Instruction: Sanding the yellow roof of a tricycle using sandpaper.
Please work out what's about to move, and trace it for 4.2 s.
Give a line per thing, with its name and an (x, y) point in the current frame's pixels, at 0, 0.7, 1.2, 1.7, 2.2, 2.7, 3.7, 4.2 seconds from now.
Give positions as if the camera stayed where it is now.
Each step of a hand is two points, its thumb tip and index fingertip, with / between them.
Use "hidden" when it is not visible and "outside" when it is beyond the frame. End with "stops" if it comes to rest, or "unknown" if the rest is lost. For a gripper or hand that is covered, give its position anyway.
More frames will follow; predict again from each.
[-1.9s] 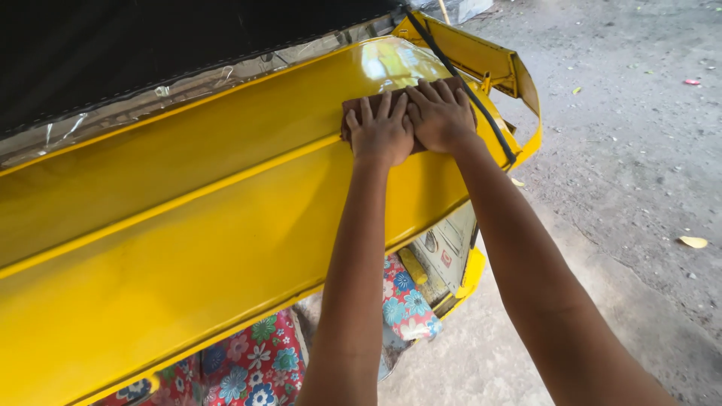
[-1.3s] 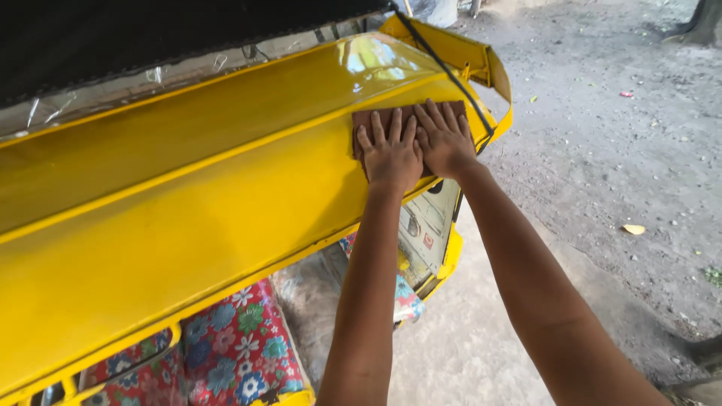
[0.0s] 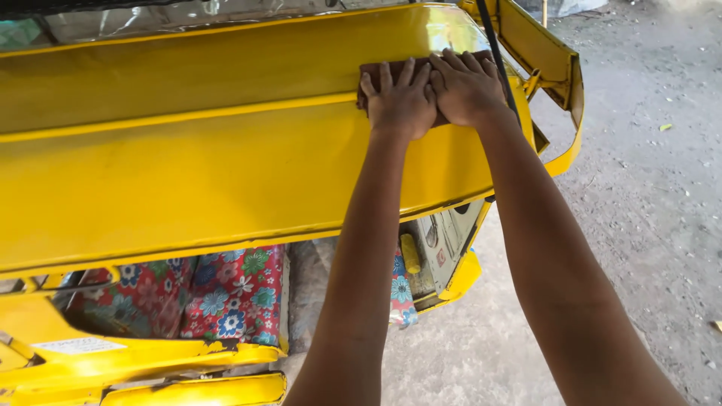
brown sandpaper pad: (430, 91) (367, 156) (346, 135) (354, 84) (339, 114) (274, 167) (243, 89) (188, 133)
left hand: (428, 89)/(425, 64) (363, 162)/(365, 126) (342, 140)/(343, 106) (345, 81)/(345, 58) (332, 116)/(333, 87) (268, 174)/(269, 136) (229, 84)/(235, 67) (177, 138)/(184, 108)
right hand: (432, 78)/(434, 53) (368, 147)/(375, 109) (344, 124)/(351, 89) (352, 78)/(355, 59) (334, 110)/(342, 76) (268, 159)/(277, 121) (232, 75)/(244, 58) (176, 123)/(190, 92)

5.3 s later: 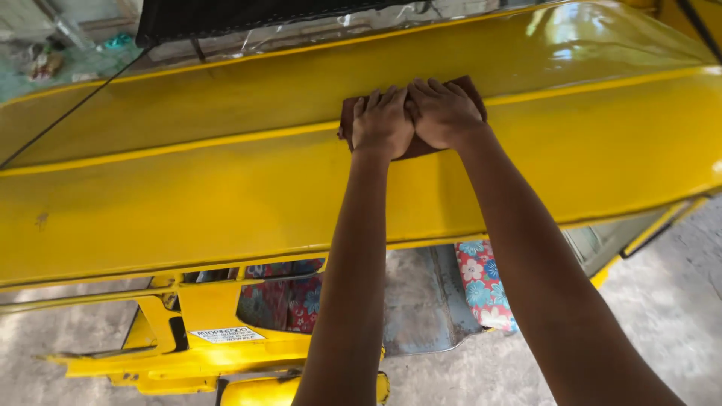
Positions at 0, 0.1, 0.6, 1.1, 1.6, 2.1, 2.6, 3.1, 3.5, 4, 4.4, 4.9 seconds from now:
brown sandpaper pad: (413, 120) (407, 112) (380, 134) (328, 207) (333, 171) (319, 113) (282, 140) (223, 202) (243, 165) (261, 120) (214, 154) (130, 224)
left hand: (409, 106)/(403, 83) (401, 99)/(395, 81) (373, 121)/(368, 103) (320, 198)/(318, 168) (326, 161)/(323, 133) (308, 102)/(308, 90) (271, 131)/(269, 112) (212, 198)/(212, 168) (229, 156)/(229, 132) (248, 113)/(250, 96) (201, 148)/(202, 126) (115, 220)/(118, 188)
right hand: (408, 104)/(412, 81) (403, 100)/(405, 81) (373, 122)/(377, 97) (320, 199)/(327, 162) (329, 160)/(337, 128) (309, 99)/(318, 83) (271, 130)/(281, 107) (215, 196)/(227, 162) (237, 155)/(246, 127) (247, 109)/(259, 92) (203, 147)/(215, 120) (119, 217)/(131, 182)

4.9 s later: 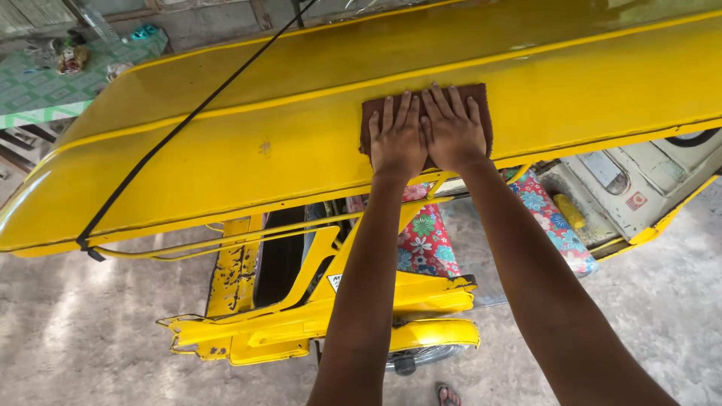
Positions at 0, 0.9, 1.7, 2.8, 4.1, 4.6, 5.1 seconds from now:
brown sandpaper pad: (425, 129) (400, 66) (333, 134) (304, 80) (404, 99) (578, 57) (702, 35)
left hand: (422, 122)/(412, 98) (396, 54)/(384, 45) (326, 132)/(317, 108) (294, 75)/(288, 61) (400, 95)/(402, 71) (579, 51)/(582, 30) (704, 26)/(713, 5)
right hand: (424, 120)/(426, 92) (397, 54)/(395, 46) (329, 126)/(329, 100) (296, 69)/(300, 60) (402, 94)/(413, 71) (582, 47)/(597, 28) (714, 21)/outside

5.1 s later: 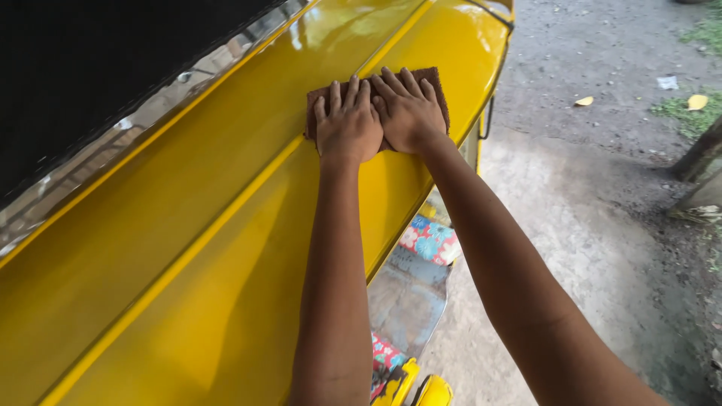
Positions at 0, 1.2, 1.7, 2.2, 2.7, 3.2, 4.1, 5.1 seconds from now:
brown sandpaper pad: (378, 112) outside (408, 2) (445, 15) (494, 36) (444, 2) outside (433, 12)
left hand: (372, 106)/(365, 80) outside outside (444, 14)/(422, 2) (494, 37)/(472, 19) (444, 0)/outside outside (432, 13)/(408, 2)
right hand: (375, 101)/(376, 73) outside outside (448, 7)/outside (497, 27)/(475, 8) outside outside outside

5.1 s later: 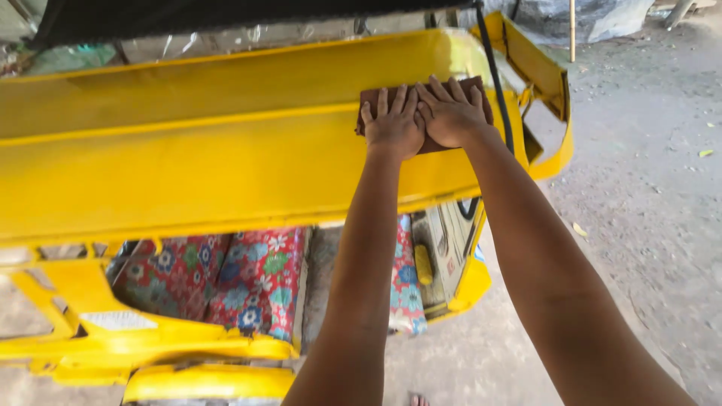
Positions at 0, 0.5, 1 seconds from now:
brown sandpaper pad: (424, 116) (421, 180) (424, 156)
left hand: (417, 117)/(412, 91) (417, 187)/(413, 152) (419, 160)/(415, 126)
right hand: (421, 107)/(420, 83) (420, 179)/(419, 146) (420, 151)/(419, 122)

